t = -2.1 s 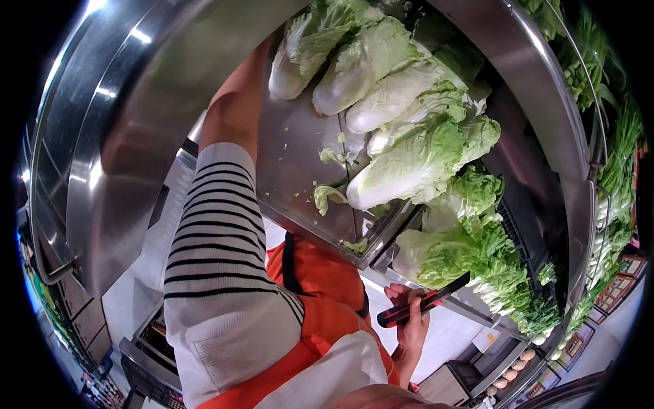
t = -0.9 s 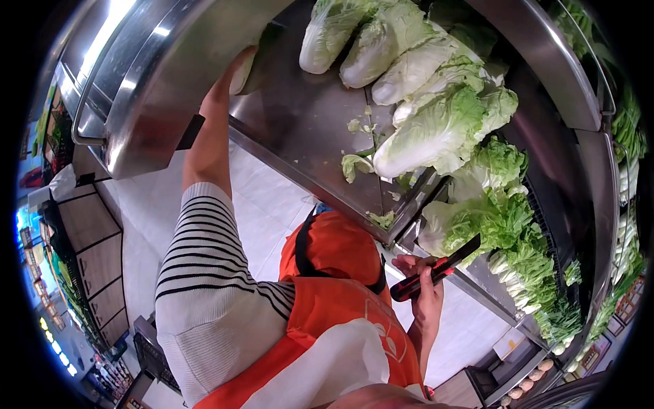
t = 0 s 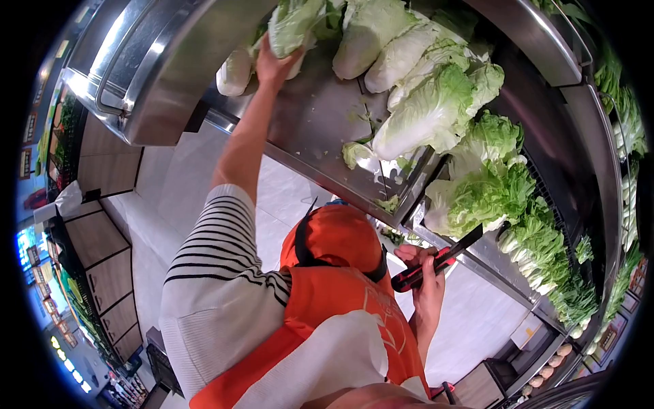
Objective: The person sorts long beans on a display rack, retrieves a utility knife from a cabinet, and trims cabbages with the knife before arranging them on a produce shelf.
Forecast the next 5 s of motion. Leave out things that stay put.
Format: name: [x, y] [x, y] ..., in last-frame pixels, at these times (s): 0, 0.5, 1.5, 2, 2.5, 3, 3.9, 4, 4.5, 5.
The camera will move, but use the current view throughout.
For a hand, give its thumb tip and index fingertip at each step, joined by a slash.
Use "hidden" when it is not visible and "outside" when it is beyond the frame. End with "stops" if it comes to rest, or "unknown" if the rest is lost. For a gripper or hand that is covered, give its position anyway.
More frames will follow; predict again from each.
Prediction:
red and black utility knife: [434, 264] [431, 263] [429, 261] [425, 258] [427, 261] [438, 283] [468, 323] [467, 332] [465, 351] [461, 349]
pale napa cabbage: [368, 37] [368, 37] [368, 37] [368, 37] [368, 37] [358, 43] [448, 295] [452, 309] [458, 336] [445, 329]
green napa cabbage with loose leaf: [294, 24] [265, 35] [288, 9] [311, 26] [316, 26] stops
left hand: [303, 48]/[272, 31] [265, 57]/[241, 40] [303, 13]/[275, 6] [323, 47]/[288, 14] [368, 62]/[343, 33] [371, 47]/[342, 25] [437, 304]/[448, 267] [441, 325]/[449, 286] [436, 350]/[473, 355] [443, 337]/[462, 308]
right hand: [433, 256]/[419, 258] [430, 256]/[415, 259] [426, 253]/[412, 257] [422, 252]/[408, 254] [422, 256]/[407, 256] [436, 278]/[417, 268] [458, 326]/[452, 321] [458, 337]/[453, 329] [465, 349]/[458, 346] [459, 350]/[450, 347]

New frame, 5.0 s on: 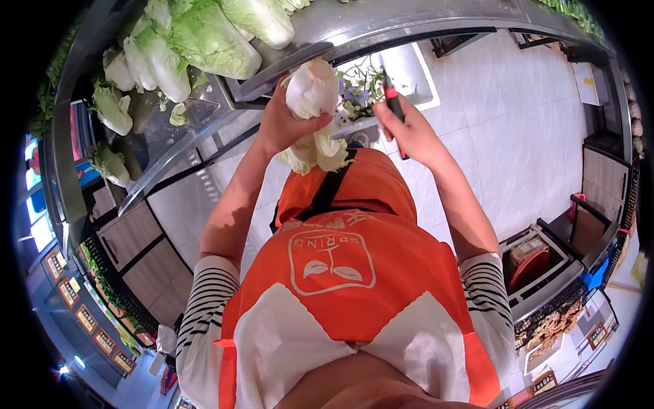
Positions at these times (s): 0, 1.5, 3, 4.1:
red and black utility knife: [393, 104] [371, 113] [347, 131] [363, 118]
pale napa cabbage: [313, 110] [315, 128] [306, 147] [305, 150]
left hand: [330, 119]/[305, 72] [328, 137]/[322, 98] [317, 155]/[312, 115] [317, 156]/[310, 116]
right hand: [375, 106]/[382, 119] [371, 120]/[381, 131] [349, 141]/[366, 147] [364, 127]/[376, 139]

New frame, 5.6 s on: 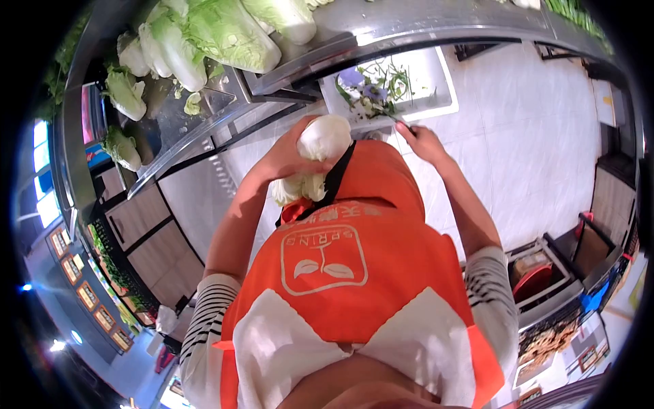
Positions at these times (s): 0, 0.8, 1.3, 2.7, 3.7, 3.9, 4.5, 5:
red and black utility knife: [399, 122] [379, 123] [340, 128] [347, 152] [344, 98] [361, 93] [418, 99] [389, 125]
pale napa cabbage: [315, 153] [159, 165] [145, 127] [150, 134] stops
large leafy napa cabbage: [179, 53] [179, 53] [179, 53] [174, 58] [289, 117] [308, 121] [370, 116] [352, 144]
left hand: [330, 167]/[324, 118] [149, 168]/[122, 154] [155, 130]/[156, 106] [175, 74]/[186, 57] [318, 120]/[293, 73] [336, 124]/[307, 76] [379, 131]/[360, 68] [355, 148]/[348, 107]
right hand: [392, 125]/[406, 139] [368, 122]/[383, 133] [327, 130]/[345, 139] [336, 148]/[347, 160] [357, 120]/[362, 96] [371, 116]/[380, 93] [425, 118]/[434, 101] [398, 141]/[400, 121]

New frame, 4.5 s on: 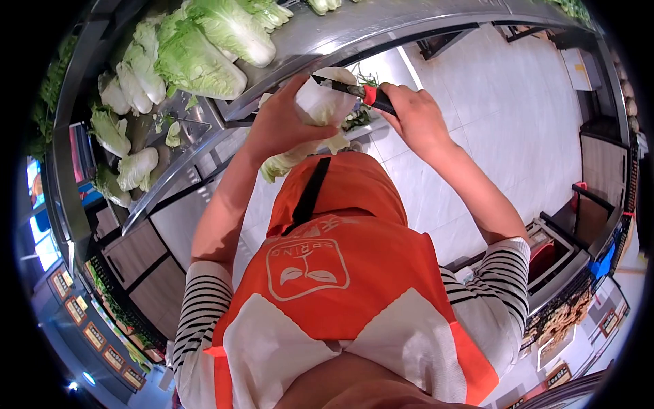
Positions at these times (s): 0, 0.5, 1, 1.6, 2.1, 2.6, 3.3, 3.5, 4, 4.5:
red and black utility knife: [368, 95] [352, 128] [380, 132] [345, 140] [371, 112] [332, 105] [282, 122] [279, 123] [287, 136] [309, 151]
large leafy napa cabbage: [312, 115] [298, 152] [300, 160] [299, 159] [291, 156] [145, 163] [151, 177] [147, 183] stops
long napa cabbage: [155, 46] [155, 46] [155, 46] [155, 46] [155, 46] [155, 46] [155, 46] [155, 46] [129, 68] [124, 67]
left hand: [334, 131]/[310, 78] [320, 154]/[310, 118] [315, 167]/[311, 129] [316, 167]/[310, 128] [298, 170]/[287, 126] [142, 175]/[116, 154] [159, 176]/[145, 149] [158, 175]/[145, 144] [175, 58]/[165, 69] [171, 53]/[174, 69]
right hand: [379, 112]/[384, 94] [363, 142]/[361, 123] [376, 138]/[382, 133] [356, 150]/[357, 132] [361, 118]/[365, 104] [328, 116]/[334, 120] [276, 133]/[288, 137] [273, 134]/[284, 136] [279, 148]/[289, 153] [300, 162]/[309, 167]

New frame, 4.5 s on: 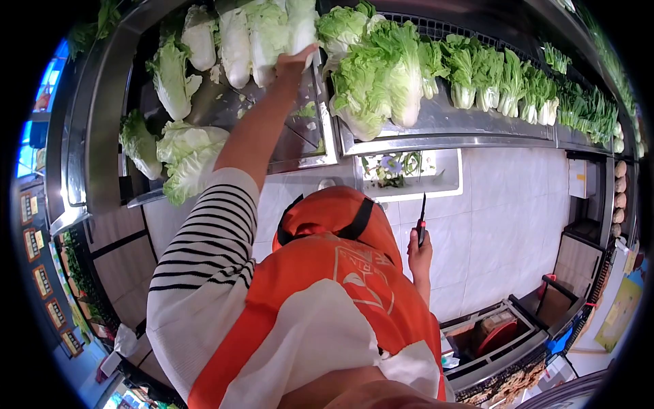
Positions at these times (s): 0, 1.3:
red and black utility knife: [421, 224] [490, 197]
long napa cabbage: [300, 29] [454, 184]
left hand: [315, 47]/[297, 62] [440, 231]/[432, 206]
right hand: [414, 231]/[412, 235] [471, 203]/[480, 207]

